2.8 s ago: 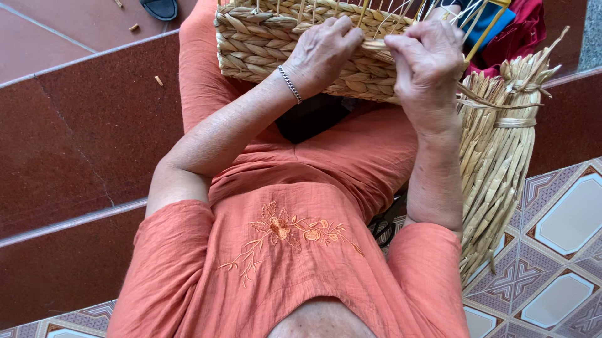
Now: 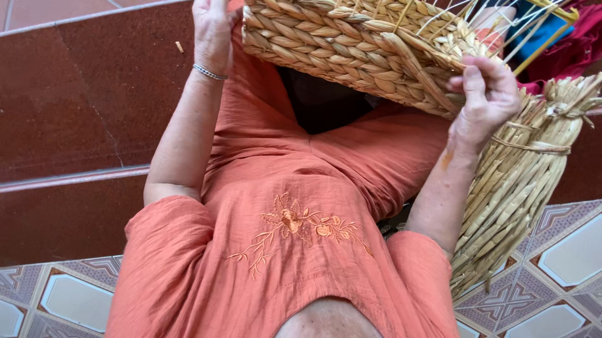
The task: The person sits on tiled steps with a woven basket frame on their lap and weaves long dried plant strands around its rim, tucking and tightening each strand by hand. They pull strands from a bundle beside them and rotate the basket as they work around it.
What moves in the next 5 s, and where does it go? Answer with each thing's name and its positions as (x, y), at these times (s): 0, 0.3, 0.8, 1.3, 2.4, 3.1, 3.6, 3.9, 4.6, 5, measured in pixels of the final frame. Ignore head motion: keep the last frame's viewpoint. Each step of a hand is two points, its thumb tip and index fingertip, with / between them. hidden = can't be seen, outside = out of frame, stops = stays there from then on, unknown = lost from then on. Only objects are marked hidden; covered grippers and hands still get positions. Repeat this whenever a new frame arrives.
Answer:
woven basket with yellow wire frame: (376, 47) (373, 53) (347, 68) (333, 63) (338, 64) (343, 55) (342, 59) (341, 56) (335, 54) (330, 60)
long dried plant strand: (494, 139) (491, 144) (491, 144) hidden (430, 163) (373, 13) (422, 54) (392, 53) (385, 76) (437, 99)
right hand: (477, 64)/(484, 60) (481, 76)/(526, 66) (422, 104)/(477, 101) (373, 108)/(379, 106) (374, 97)/(373, 96) (388, 48)/(399, 28) (361, 76)/(364, 70) (399, 58)/(412, 50) (395, 92)/(398, 92) (474, 140)/(492, 148)

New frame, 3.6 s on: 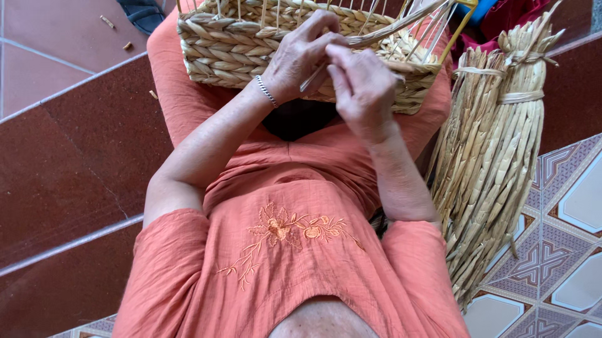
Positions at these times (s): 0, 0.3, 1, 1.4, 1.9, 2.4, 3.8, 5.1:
woven basket with yellow wire frame: (310, 51) (310, 50) (306, 51) (303, 59) (301, 60) (304, 58) (298, 60) (290, 73)
long dried plant strand: (390, 30) (361, 38) (361, 63) (419, 71) (428, 79) (442, 89) (367, 100) (390, 138)
left hand: (335, 56)/(341, 41) (332, 53)/(336, 42) (337, 31)/(336, 14) (340, 36)/(333, 15) (346, 40)/(342, 43) (348, 62)/(357, 47) (347, 37)/(336, 39) (243, 61)/(249, 62)
right hand: (332, 60)/(333, 53) (367, 36)/(376, 24) (371, 69)/(374, 67) (465, 95)/(486, 97) (360, 91)/(351, 86) (367, 56)/(366, 54) (378, 86)/(381, 93) (437, 131)/(434, 134)

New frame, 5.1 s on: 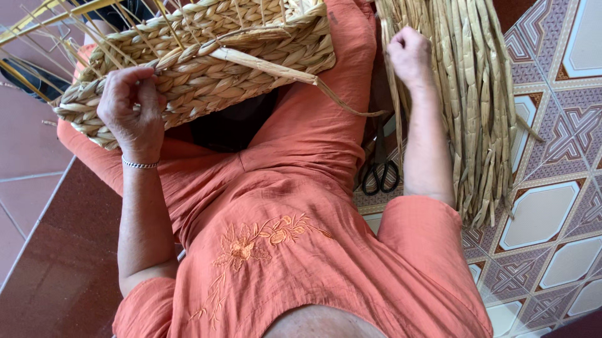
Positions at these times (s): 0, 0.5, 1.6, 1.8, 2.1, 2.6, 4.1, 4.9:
woven basket with yellow wire frame: (199, 64) (208, 60) (209, 48) (214, 47) (213, 47) (210, 47) (207, 45) (208, 51)
long dried plant strand: (306, 78) (306, 78) (247, 40) (276, 46) (287, 48) outside hidden hidden
dried plant strand: (397, 84) (416, 18) (253, 20) (274, 15) (299, 11) (341, 42) (304, 48) hidden
left hand: (147, 78)/(150, 76) (210, 48)/(203, 31) (239, 22)/(235, 17) (241, 3)/(230, 2) (241, 5)/outside (256, 23)/(260, 10) (260, 42)/(258, 35) (260, 14)/outside
right hand: (394, 34)/(391, 39) (421, 28)/(416, 21) (259, 19)/(271, 19) (281, 18)/(285, 9) (303, 64)/(307, 40) outside (286, 6)/outside (305, 55)/(316, 23)

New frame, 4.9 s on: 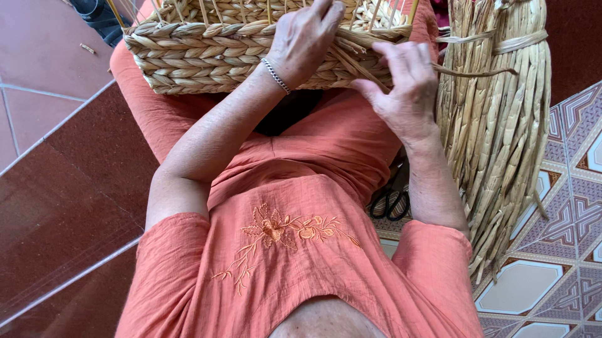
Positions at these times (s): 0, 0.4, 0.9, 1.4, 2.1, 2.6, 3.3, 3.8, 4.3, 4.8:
left hand: (328, 22)/outside (340, 26)/(358, 9) (347, 33)/outside (349, 40)/outside (342, 50)/(337, 46) (356, 12)/outside (351, 32)/(363, 16) (356, 26)/(354, 17) (359, 28)/(360, 11) (363, 47)/(365, 35)
right hand: (358, 75)/(379, 50) (366, 61)/(363, 50) (380, 19)/(381, 20) (399, 31)/(398, 22) (360, 26)/(368, 24) (366, 33)/(378, 41) (387, 78)/(393, 65) (380, 32)/(388, 27) (368, 42)/(362, 38) (389, 32)/(402, 15)

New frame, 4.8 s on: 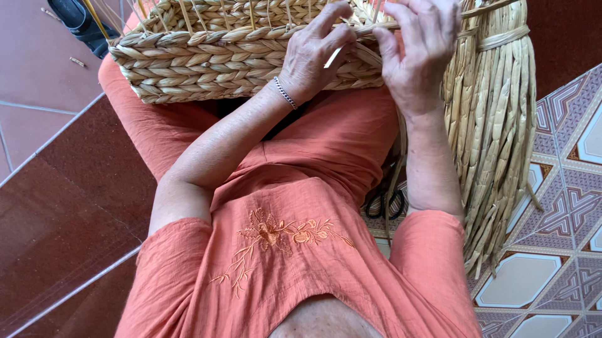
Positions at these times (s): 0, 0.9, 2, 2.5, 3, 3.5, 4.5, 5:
dried plant strand: hidden (429, 121) (456, 157) (521, 123) (445, 48) (452, 58) outside (463, 46)
left hand: (349, 47)/(350, 35) (343, 29)/(339, 17) (334, 39)/(339, 22) (335, 51)/(334, 47) (335, 64)/(335, 58) (348, 17)/outside (357, 21)/outside (351, 10)/outside
right hand: (373, 32)/(384, 14) (421, 62)/(425, 65) (482, 93)/(478, 92) (480, 51)/(478, 48) (354, 41)/(377, 42) (374, 46)/(383, 46) (414, 2)/outside (371, 17)/(371, 19)

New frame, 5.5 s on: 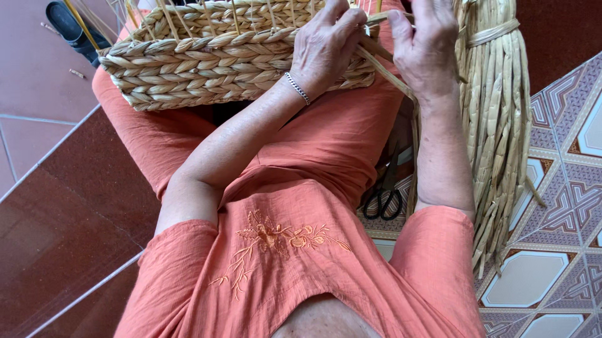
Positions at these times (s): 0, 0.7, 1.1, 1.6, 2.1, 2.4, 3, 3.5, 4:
woven basket with yellow wire frame: (237, 49) (240, 50) (239, 53) (239, 54) (239, 51) (235, 51) (236, 55) (254, 51) (253, 54)
left hand: (361, 30)/(359, 23) (353, 20)/(347, 13) (354, 18)/outside (352, 47)/(367, 36) (363, 23)/(354, 5) outside (375, 29)/(362, 32) (171, 46)/(160, 33) (106, 34)/(83, 13)
right hand: (388, 16)/(391, 0) (383, 36)/(396, 36) (394, 98)/(405, 80) (480, 126)/(481, 119) (534, 55)/(538, 53) outside outside (397, 8)/(390, 14) (483, 13)/(463, 9)

